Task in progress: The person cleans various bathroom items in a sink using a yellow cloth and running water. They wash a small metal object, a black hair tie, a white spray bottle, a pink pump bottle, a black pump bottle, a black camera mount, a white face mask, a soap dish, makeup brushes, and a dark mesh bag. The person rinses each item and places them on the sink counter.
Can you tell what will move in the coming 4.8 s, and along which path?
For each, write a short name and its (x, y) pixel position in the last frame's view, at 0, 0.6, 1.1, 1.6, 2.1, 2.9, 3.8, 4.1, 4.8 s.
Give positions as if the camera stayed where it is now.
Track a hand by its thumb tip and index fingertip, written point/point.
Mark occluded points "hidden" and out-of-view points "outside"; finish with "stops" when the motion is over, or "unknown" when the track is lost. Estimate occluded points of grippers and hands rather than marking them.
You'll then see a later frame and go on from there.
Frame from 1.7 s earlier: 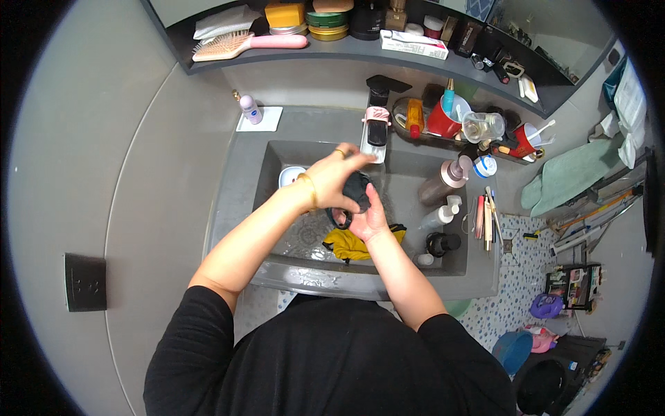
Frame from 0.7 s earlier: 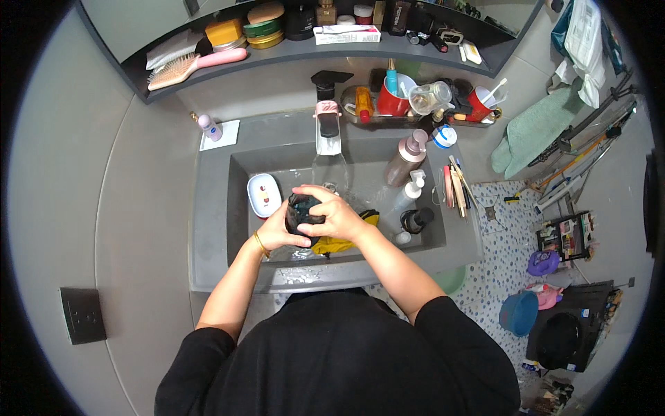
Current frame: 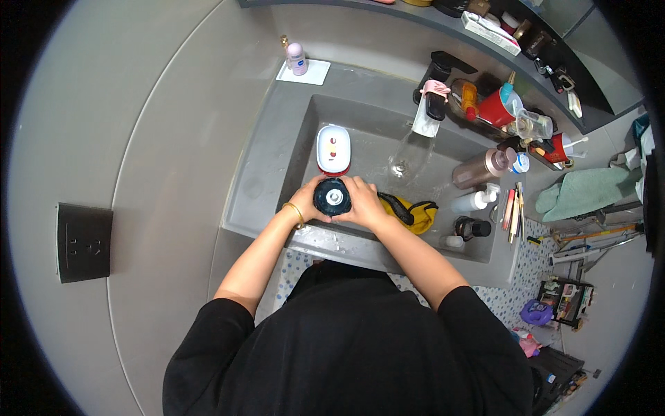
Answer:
bunch of makeup brushes and tools: (513, 210) (513, 210) (513, 210) (507, 203) (511, 195) (517, 204) (547, 210) (480, 168) (327, 165)
thin metal tool: hidden hidden hidden hidden hidden hidden (512, 211) (460, 206) (316, 194)
left hand: (328, 220)/(326, 176) (317, 216)/(314, 175) (478, 247)/(486, 231) (498, 208)/(488, 196) (509, 205)/(504, 206) (503, 205)/(502, 206) (526, 187)/(526, 189) (445, 154)/(446, 153) (308, 187)/(308, 184)
right hand: (337, 217)/(343, 178) (345, 210)/(368, 171) (514, 224)/(531, 224) (499, 217)/(513, 213) (504, 211)/(508, 213) (504, 213)/(510, 214) (532, 209)/(534, 202) (454, 181)/(457, 165) (315, 181)/(318, 171)

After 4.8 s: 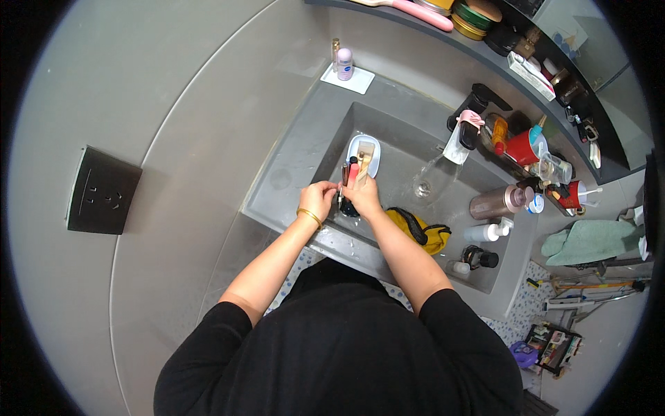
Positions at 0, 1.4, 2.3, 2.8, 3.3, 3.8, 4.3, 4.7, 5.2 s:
bunch of makeup brushes and tools: (356, 172) (369, 194) (364, 203) stops
yellow cloth: (420, 231) (420, 231) (420, 231) (405, 233) (415, 219) (409, 163) (389, 108) (407, 132) (421, 146)
left hand: (333, 189)/(333, 186) (347, 199)/(348, 177) (328, 189)/(328, 174) (346, 156)/(354, 147) (343, 158)/(350, 145) (340, 156)/(350, 147) stops
right hand: (341, 185)/(345, 176) (360, 212)/(378, 181) (409, 206)/(408, 201) (398, 213)/(406, 198) (405, 211)/(412, 194) (408, 164)/(414, 146) (373, 101)/(377, 91) (411, 117)/(413, 109) (425, 135)/(430, 128)

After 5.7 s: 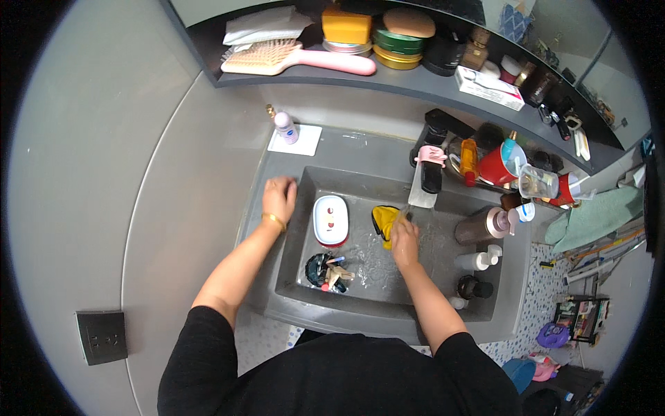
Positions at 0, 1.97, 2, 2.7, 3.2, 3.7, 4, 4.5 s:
lilac roll-on deodorant: (287, 128) (308, 272) (317, 276) (389, 257) (404, 227) (405, 230) (410, 240) (413, 231)
slim glass vial with gold cap: (271, 113) (290, 255) (302, 258) (422, 250) (423, 274) (425, 251) (429, 256) (428, 257)
white rectangular tray: (296, 139) (377, 283) (377, 285) (428, 311) stops
left hand: (293, 187)/(291, 181) (329, 276)/(318, 249) (335, 282)/(326, 254) (400, 252)/(399, 244) (396, 200)/(410, 213) (412, 217)/(410, 218) (416, 219)/(417, 227) (394, 209)/(404, 211)
right hand: (391, 230)/(396, 223) (400, 279)/(407, 273) (401, 279)/(409, 271) (429, 222)/(424, 215) (420, 238)/(414, 234) (408, 244)/(408, 252) (417, 226)/(416, 229) (428, 230)/(430, 227)

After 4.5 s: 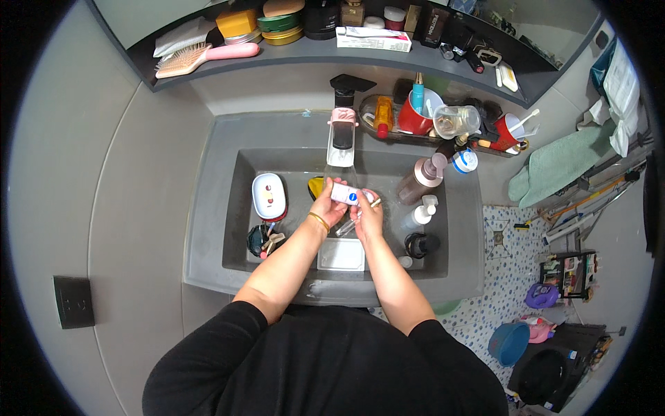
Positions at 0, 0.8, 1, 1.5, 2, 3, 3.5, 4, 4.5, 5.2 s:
lilac roll-on deodorant: (346, 194) (440, 208) (473, 190) (463, 177) stops
slim glass vial with gold cap: (359, 215) (454, 230) (480, 209) (473, 184) (474, 195) (475, 194) (459, 216) (477, 208) (468, 191) (470, 191)
white rectangular tray: (342, 255) (342, 255) (342, 255) (342, 255) (342, 255) (342, 255) (342, 255) (342, 255) (390, 240) (335, 253)
left hand: (327, 177)/(338, 178) (332, 204)/(344, 209) (341, 226)/(339, 228) (333, 240)/(327, 235) (343, 249)/(339, 241) (314, 246)/(306, 233) (381, 231)/(379, 218) (437, 232)/(439, 218) (373, 239)/(374, 224) (336, 260)/(328, 254)
right hand: (360, 191)/(364, 190) (437, 211)/(461, 195) (468, 186)/(486, 179) (456, 173)/(474, 165) (480, 182)/(478, 183) (461, 199)/(468, 194) (437, 224)/(450, 207) (460, 212)/(468, 205) (453, 201)/(463, 189) (330, 214)/(338, 195)

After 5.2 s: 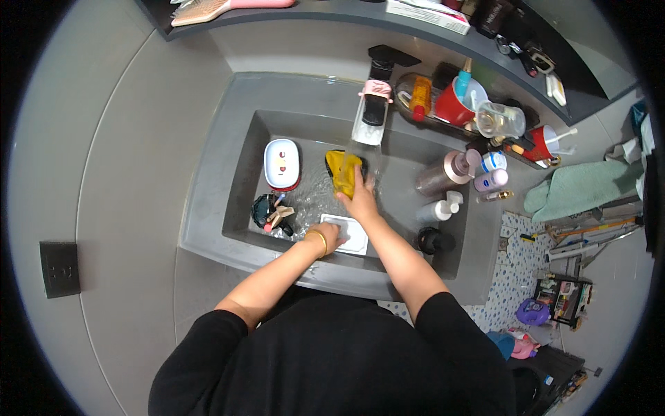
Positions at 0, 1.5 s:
yellow cloth: (345, 172) (366, 181)
left hand: (343, 240)/(336, 232) (365, 194)/(357, 179)
right hand: (344, 191)/(356, 172) (385, 179)/(379, 174)

